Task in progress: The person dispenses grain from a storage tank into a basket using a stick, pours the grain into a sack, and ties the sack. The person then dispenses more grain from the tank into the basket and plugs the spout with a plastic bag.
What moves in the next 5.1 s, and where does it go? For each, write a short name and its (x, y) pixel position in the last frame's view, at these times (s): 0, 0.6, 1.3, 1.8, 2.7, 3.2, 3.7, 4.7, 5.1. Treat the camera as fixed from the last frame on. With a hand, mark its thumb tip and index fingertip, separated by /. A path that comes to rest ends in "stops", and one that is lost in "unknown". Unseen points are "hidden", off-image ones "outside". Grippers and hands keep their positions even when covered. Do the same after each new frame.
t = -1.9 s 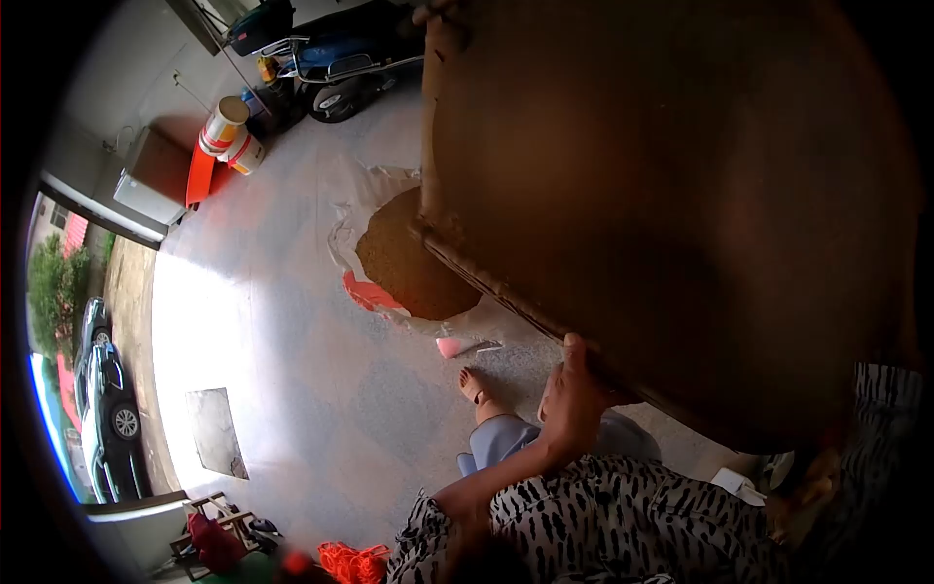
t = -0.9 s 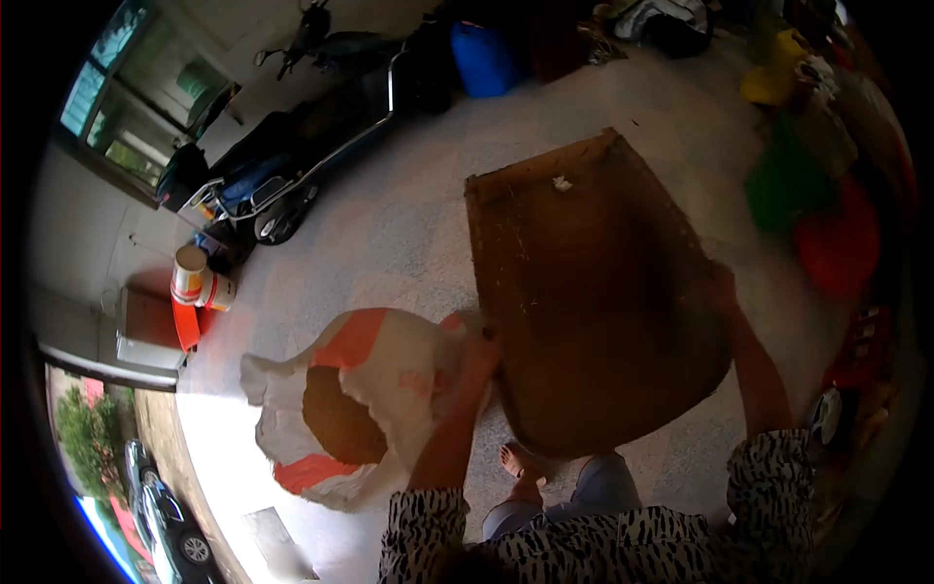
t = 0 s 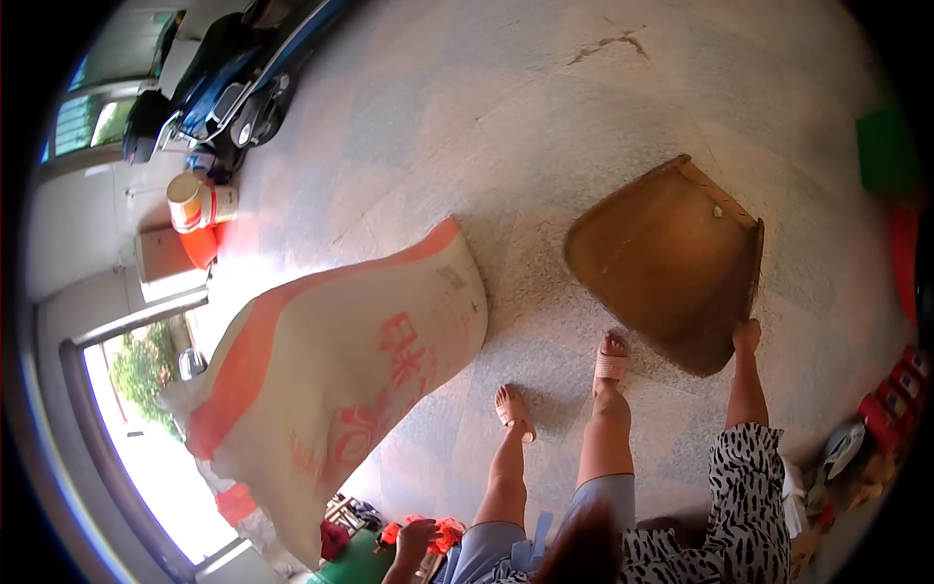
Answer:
woven bamboo scoop basket: (671, 266) (475, 469) stops
white woven sack with red stripes: (336, 372) (336, 372) (343, 403) (334, 416) (291, 417) (292, 429) (273, 437) (298, 414) (293, 417)
left hand: (431, 529)/(436, 526) (305, 527)/(279, 522) (264, 511)/(255, 509) (265, 519)/(256, 516) (250, 516)/(240, 514) (268, 521)/(240, 503) (255, 484)/(252, 481) (274, 452)/(273, 449) (270, 446)/(257, 433)
right hand: (738, 319)/(741, 324) (306, 497)/(264, 454) (274, 480)/(274, 476) (263, 448)/(265, 432) (270, 474)/(258, 458) (290, 439)/(292, 425) (253, 485)/(235, 461) (260, 445)/(239, 430) (266, 470)/(258, 460)

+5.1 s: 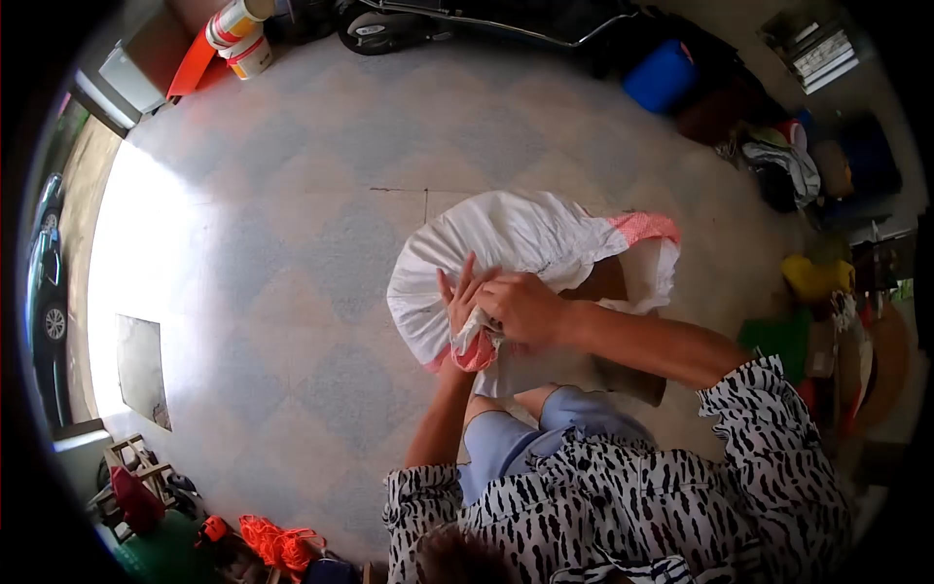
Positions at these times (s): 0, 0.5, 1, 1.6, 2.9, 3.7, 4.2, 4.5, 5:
white woven sack with red stripes: (518, 285) (492, 285) (486, 298) (486, 296) (490, 307) (508, 340) (481, 328) (484, 337) (493, 337)
left hand: (495, 298)/(485, 275) (440, 278)/(437, 267) (478, 293)/(464, 266) (499, 289)/(493, 273) (504, 296)/(471, 267) (571, 373)/(541, 343) (521, 332)/(491, 310) (511, 344)/(502, 332) (536, 345)/(525, 326)
right hand: (498, 323)/(493, 304) (495, 266)/(492, 262) (487, 286)/(487, 279) (529, 266)/(524, 260) (495, 333)/(475, 312) (535, 369)/(529, 345) (524, 381)/(521, 328) (564, 388)/(558, 332) (556, 345)/(545, 318)

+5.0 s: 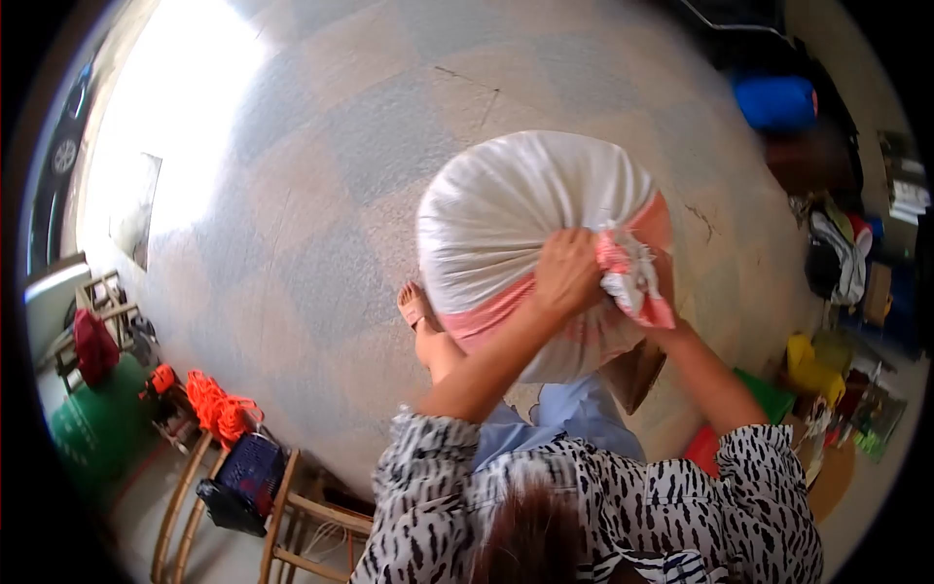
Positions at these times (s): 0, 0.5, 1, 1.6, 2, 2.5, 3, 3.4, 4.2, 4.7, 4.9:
white woven sack with red stripes: (543, 251) (474, 239) (588, 236) (600, 248) (618, 283) (606, 332) (661, 320) (648, 212) (585, 153) (571, 179) (561, 180)
left hand: (601, 278)/(600, 253) (513, 288)/(508, 260) (622, 289)/(614, 272) (585, 301)/(571, 279) (566, 308)/(568, 287) (476, 370)/(489, 394) (507, 388)/(524, 402) (450, 147)/(470, 193) (482, 54)/(474, 45) (567, 233)/(551, 171) (562, 209)/(549, 162)
right hand: (618, 286)/(618, 254) (529, 291)/(538, 287) (626, 300)/(625, 298) (652, 276)/(666, 240) (693, 257)/(679, 251) (724, 329)/(697, 349) (755, 326)/(735, 345) (733, 164)/(723, 167) (607, 113)/(610, 111) (589, 187)/(585, 185) (570, 207)/(567, 199)

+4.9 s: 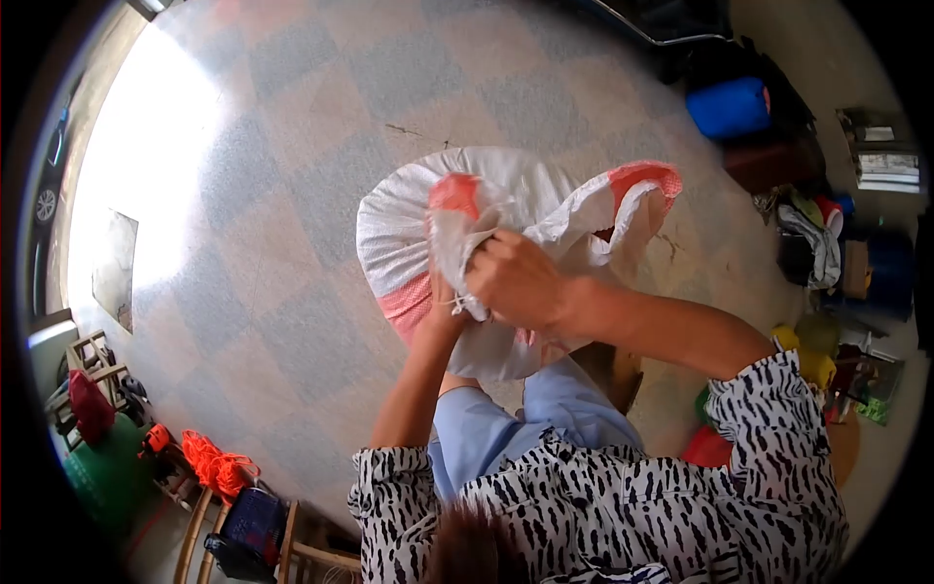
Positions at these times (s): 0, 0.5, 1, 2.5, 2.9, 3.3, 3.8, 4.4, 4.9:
white woven sack with red stripes: (489, 255) (472, 261) (476, 261) (460, 271) (471, 264) (469, 265) (484, 255) (502, 251) (502, 244)
left hand: (497, 276)/(481, 234) (530, 284)/(512, 239) (520, 267)/(517, 244) (522, 271)/(487, 226) (522, 289)/(486, 244) (551, 267)/(523, 240) (513, 248)/(498, 231) (487, 224)/(476, 210) (480, 174)/(462, 160)
right hand: (493, 287)/(489, 280) (529, 260)/(529, 258) (571, 246)/(572, 239) (504, 299)/(481, 269) (500, 276)/(484, 249) (485, 289)/(472, 251) (570, 299)/(564, 252) (554, 302)/(549, 268) (615, 389)/(617, 374)

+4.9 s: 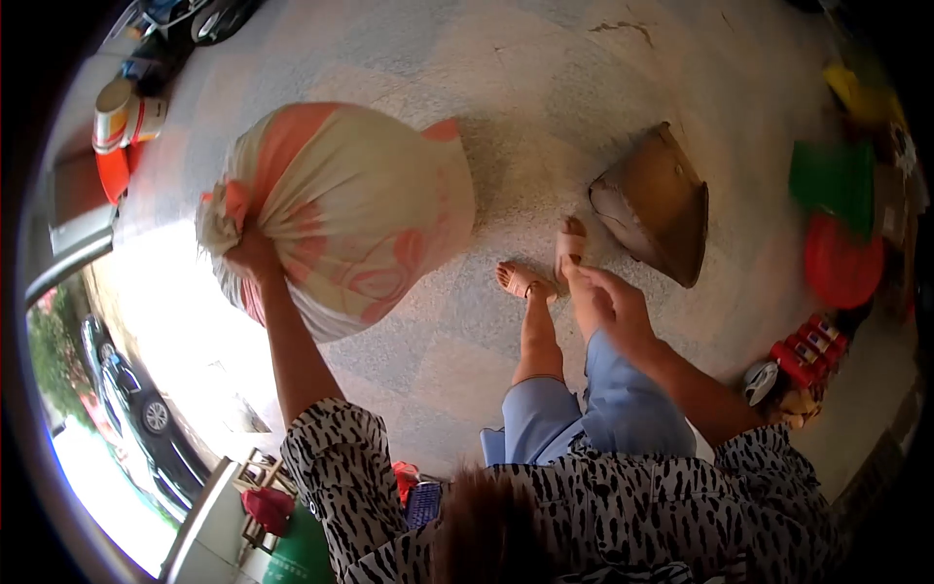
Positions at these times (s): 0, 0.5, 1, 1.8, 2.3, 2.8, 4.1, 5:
woven bamboo scoop basket: (654, 201) (654, 201) (654, 201) (778, 201) (872, 146) hidden hidden hidden
white woven sack with red stripes: (343, 216) (316, 243) (320, 244) (477, 89) hidden hidden hidden hidden
left hand: (245, 208)/(231, 211) (210, 263)/(194, 266) (194, 295)/(178, 287) (418, 18)/(381, 8) outside unknown
right hand: (596, 295)/(587, 270) (651, 283)/(648, 288) (637, 265)/(612, 279) (758, 259)/(743, 258) (867, 193)/(857, 198) unknown

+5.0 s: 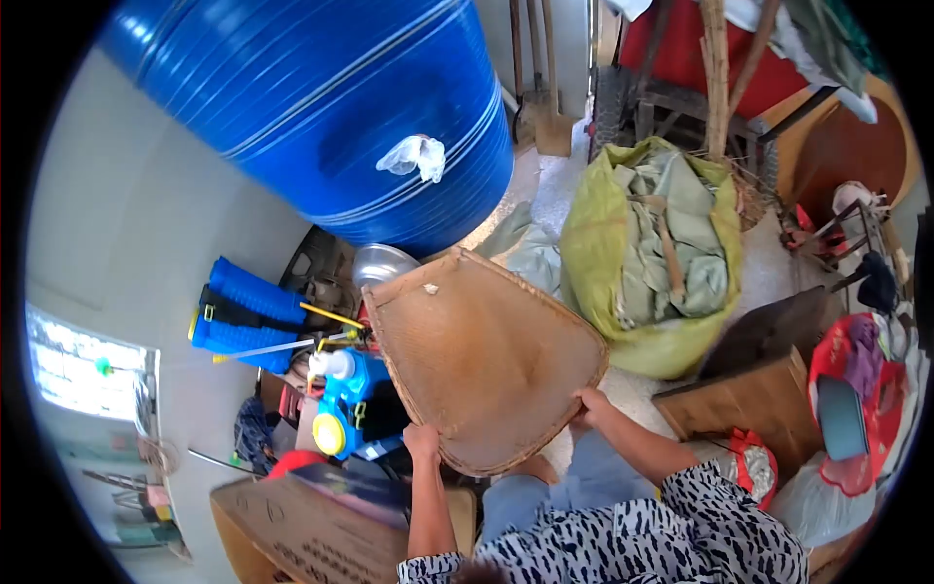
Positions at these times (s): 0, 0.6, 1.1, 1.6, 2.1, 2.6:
woven bamboo scoop basket: (485, 361) (489, 293) (491, 287) (496, 278) stops
crumpled white plastic bag: (414, 156) (414, 156) (414, 156) (414, 156) (439, 157) (475, 250)
wooden-handled stick with metal hook: (668, 248) (668, 248) (668, 248) (668, 248) (672, 248) (683, 220)
left hand: (437, 432)/(433, 424) (456, 356)/(455, 349) (464, 346)/(459, 341) (425, 167)/(404, 162) (431, 161)/(423, 157) (460, 265)/(455, 261)
right hand: (570, 395)/(569, 391) (545, 347)/(548, 343) (546, 339)/(549, 339) (571, 296)/(573, 279) (670, 289)/(688, 282) (671, 271)/(680, 259)

